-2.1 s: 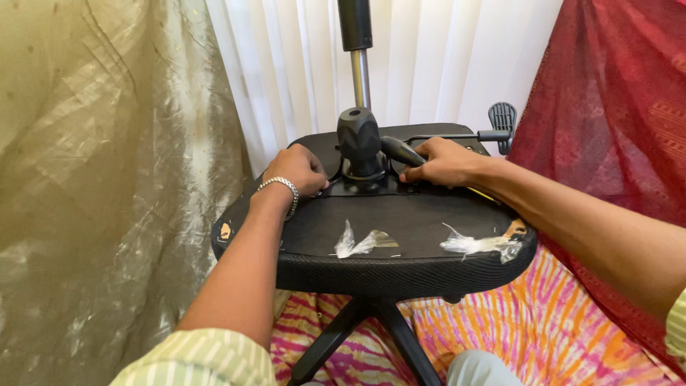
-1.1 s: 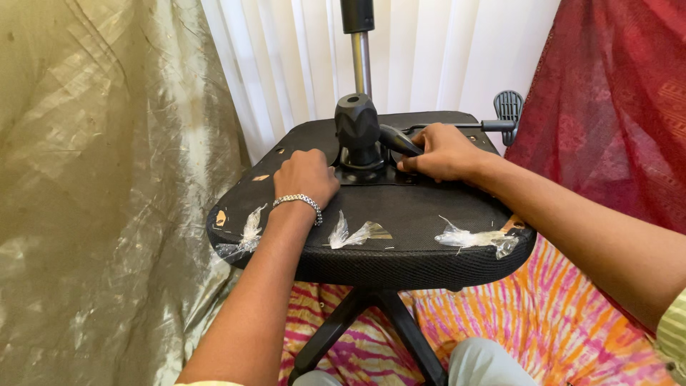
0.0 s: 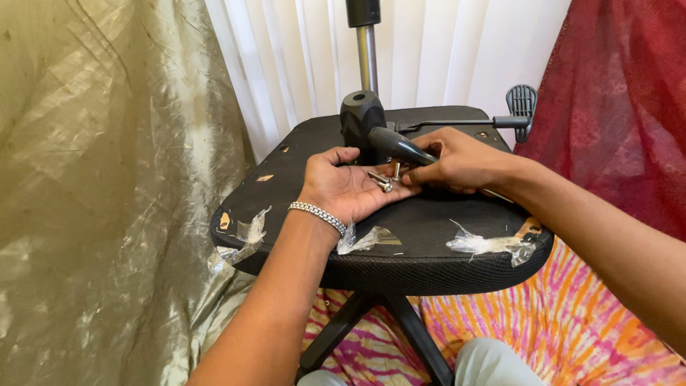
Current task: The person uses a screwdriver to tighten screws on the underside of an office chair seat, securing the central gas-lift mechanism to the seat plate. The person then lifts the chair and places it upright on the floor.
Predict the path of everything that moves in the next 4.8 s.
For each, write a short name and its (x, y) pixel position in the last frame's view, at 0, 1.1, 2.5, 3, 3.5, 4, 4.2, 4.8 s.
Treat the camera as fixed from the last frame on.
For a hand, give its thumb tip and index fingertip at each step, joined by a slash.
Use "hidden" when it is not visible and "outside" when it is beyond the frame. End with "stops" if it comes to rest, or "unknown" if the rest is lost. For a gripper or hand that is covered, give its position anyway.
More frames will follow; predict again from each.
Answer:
black-handled screwdriver: (422, 159) (441, 134) (447, 114) (438, 137) (436, 146) (436, 149) (436, 150) (443, 60)
handful of metal screws: (382, 182) (378, 163) (361, 174) hidden hidden hidden hidden hidden
single metal screw: (397, 172) hidden (409, 136) (415, 165) (418, 170) stops
left hand: (356, 150)/(401, 161) (387, 158)/(402, 151) (367, 154)/(371, 154) (371, 148)/(378, 152) (410, 179)/(408, 170) (412, 178)/(406, 168) stops
right hand: (408, 181)/(400, 176) (426, 137)/(412, 134) (412, 127)/(409, 116) (424, 159)/(420, 143) (425, 165)/(420, 145) (424, 168)/(420, 146) (425, 170)/(417, 153) (437, 42)/(438, 26)

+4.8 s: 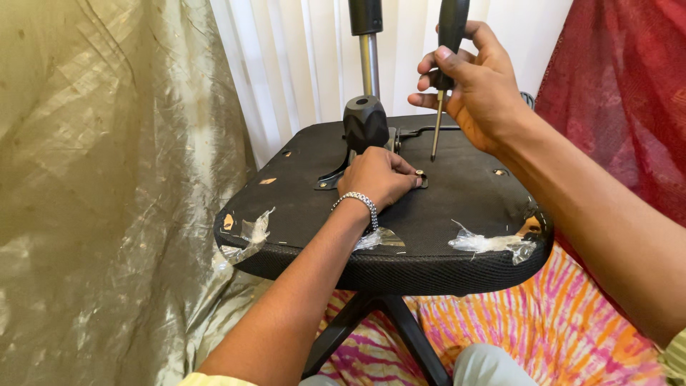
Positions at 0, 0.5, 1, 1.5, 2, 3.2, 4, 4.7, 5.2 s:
black-handled screwdriver: (446, 66) (428, 83) (426, 87) (412, 89) (428, 90) (418, 93) (428, 93) (429, 90) (423, 92)
left hand: (419, 183)/(412, 176) (423, 176)/(415, 169) (428, 171)/(417, 169) (425, 169)/(416, 168) (424, 168)/(418, 165) (425, 166)/(416, 171) (426, 166)/(416, 168) (421, 167)/(412, 168) (425, 165)/(418, 164)
right hand: (441, 49)/(441, 33) (421, 67)/(424, 49) (415, 70)/(425, 52) (412, 94)/(406, 82) (412, 107)/(403, 102) (419, 141)/(420, 132) (416, 136)/(418, 137) (421, 134)/(420, 130) (411, 142)/(420, 137)

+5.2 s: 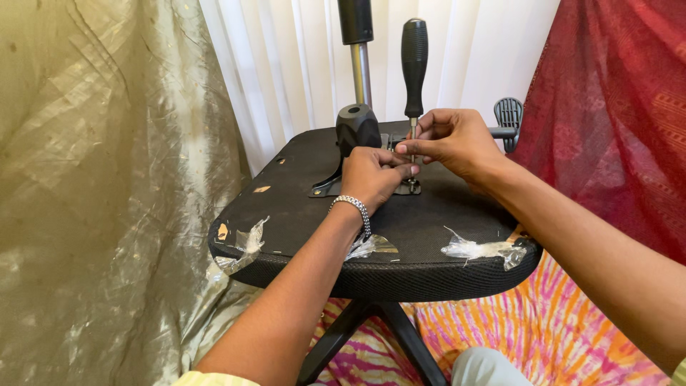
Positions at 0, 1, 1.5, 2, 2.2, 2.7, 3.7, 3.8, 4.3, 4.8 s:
black-handled screwdriver: (414, 99) (403, 102) (409, 102) (426, 101) (425, 101) (416, 102) (423, 101) (424, 101) (418, 100) (430, 102)
right hand: (403, 147)/(412, 142) (407, 142)/(396, 140) (407, 147)/(412, 144) (414, 139)/(410, 137) (414, 142)/(419, 142) (417, 139)/(410, 135) (410, 144)/(426, 140) (412, 140)/(408, 135) (411, 142)/(422, 139) (416, 139)/(404, 135)

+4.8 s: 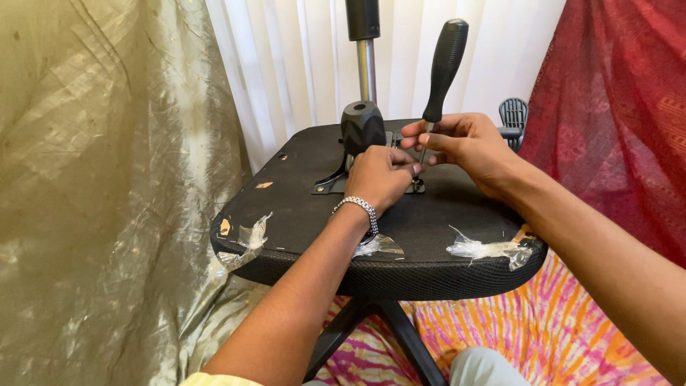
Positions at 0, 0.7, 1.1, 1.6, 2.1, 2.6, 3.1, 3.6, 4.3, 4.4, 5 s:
black-handled screwdriver: (435, 102) (420, 102) (420, 103) (423, 104) (419, 104) (429, 103) (425, 104) (416, 105) (410, 107) (399, 109) (413, 105)
left hand: (424, 165)/(419, 164) (424, 170)/(418, 167) (420, 171)/(414, 172) (422, 172)/(412, 173) (424, 170)/(414, 168) (419, 167)/(415, 172) (418, 168)/(415, 171) (420, 168)/(409, 174) (419, 168)/(410, 170) (413, 171)/(406, 176) (420, 171)/(406, 175)
right hand: (420, 139)/(408, 134) (418, 141)/(413, 138) (419, 140)/(418, 140) (415, 143)/(422, 142) (415, 143)/(416, 143) (418, 142)/(411, 142) (415, 141)/(418, 148) (416, 148)/(417, 146) (413, 152)/(412, 139) (415, 151)/(409, 135) (414, 148)/(412, 144)

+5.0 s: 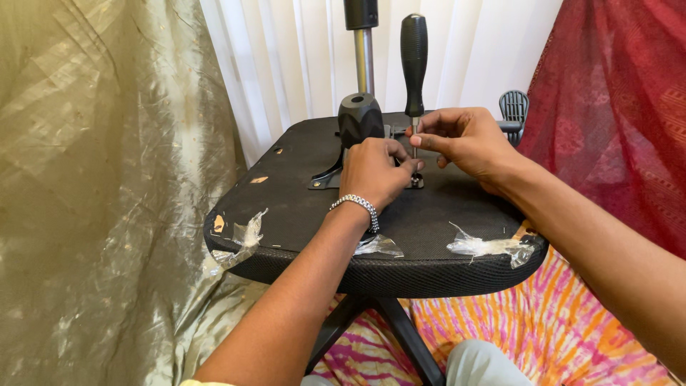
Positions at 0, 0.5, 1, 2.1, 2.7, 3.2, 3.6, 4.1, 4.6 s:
black-handled screwdriver: (414, 95) (429, 98) (423, 97) (428, 95) (426, 96) (415, 96) (415, 97) (426, 96) (436, 98)
left hand: (420, 164)/(406, 167) (420, 166)/(407, 171) (424, 166)/(410, 167) (418, 169)/(413, 165) (424, 171)/(413, 163) (421, 167)/(414, 163) (422, 168)/(416, 166) (420, 178)/(412, 173) (424, 178)/(411, 178)
right hand: (414, 140)/(412, 135) (410, 144)/(420, 140) (421, 129)/(431, 121) (411, 141)/(429, 138) (419, 140)/(432, 136) (439, 84)/(425, 56) (415, 75)/(403, 16) (400, 70)/(407, 17) (410, 66)/(423, 20)

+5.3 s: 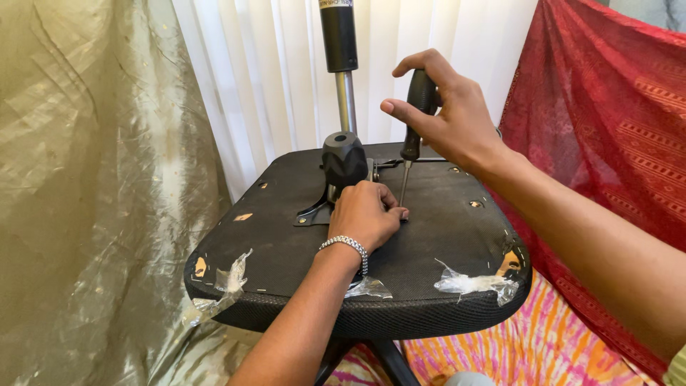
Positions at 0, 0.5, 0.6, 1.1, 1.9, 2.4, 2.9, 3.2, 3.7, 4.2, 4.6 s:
right hand: (392, 108)/(402, 75) (396, 106)/(380, 68) (392, 108)/(383, 69) (411, 104)/(391, 70) (389, 113)/(380, 75) (404, 94)/(386, 69) (404, 98)/(418, 81) (403, 102)/(391, 72) (405, 103)/(385, 70) (391, 99)/(417, 82) (418, 59)/(437, 96)

